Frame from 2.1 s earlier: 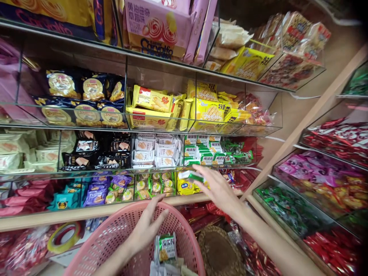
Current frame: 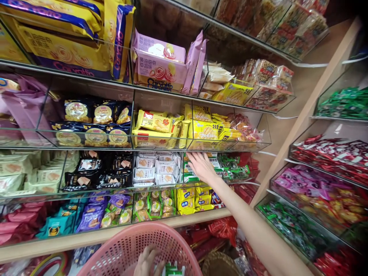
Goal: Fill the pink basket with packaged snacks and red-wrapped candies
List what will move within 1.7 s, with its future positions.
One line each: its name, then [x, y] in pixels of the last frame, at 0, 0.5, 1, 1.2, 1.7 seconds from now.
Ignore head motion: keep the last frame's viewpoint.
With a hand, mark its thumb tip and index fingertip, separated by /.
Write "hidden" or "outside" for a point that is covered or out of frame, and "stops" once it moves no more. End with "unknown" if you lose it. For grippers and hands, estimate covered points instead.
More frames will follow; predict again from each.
green and white snack packet: hidden hidden [193, 160] [193, 162] [181, 225]
right hand: [190, 162]/[186, 153] [197, 162]/[189, 154] [197, 164]/[191, 156] [200, 166]/[195, 158] [191, 231]/[184, 219]

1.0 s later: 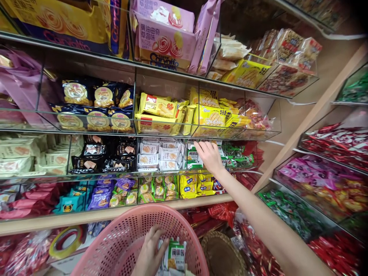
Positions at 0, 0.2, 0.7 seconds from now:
green and white snack packet: [197, 146] [197, 148] [184, 206]
left hand: [168, 239]/[168, 235] [167, 240]/[168, 235] [160, 217]/[162, 213]
right hand: [200, 150]/[195, 142] [204, 153]/[199, 144] [194, 211]/[187, 200]

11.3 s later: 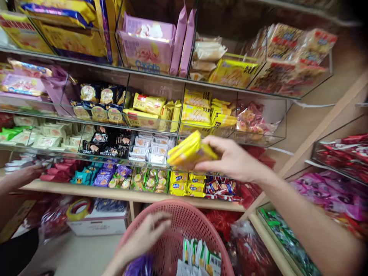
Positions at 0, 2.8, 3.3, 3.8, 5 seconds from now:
left hand: [170, 222]/[176, 217] [181, 241]/[183, 231] unknown
right hand: [197, 167]/[195, 154] [234, 147]/[231, 135] [197, 106]/[197, 94] [190, 104]/[194, 89] [202, 101]/[200, 88]

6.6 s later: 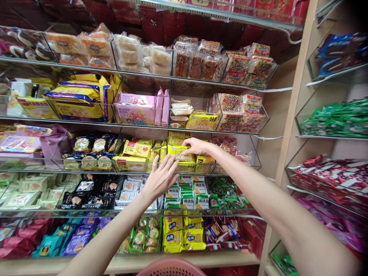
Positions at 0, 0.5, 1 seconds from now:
yellow snack packet: [182, 153] [181, 152] [179, 139]
left hand: [178, 175]/[180, 162] [177, 177]/[181, 164] [168, 172]/[158, 149]
right hand: [184, 155]/[183, 150] [184, 157]/[182, 150] [185, 149]/[184, 141]

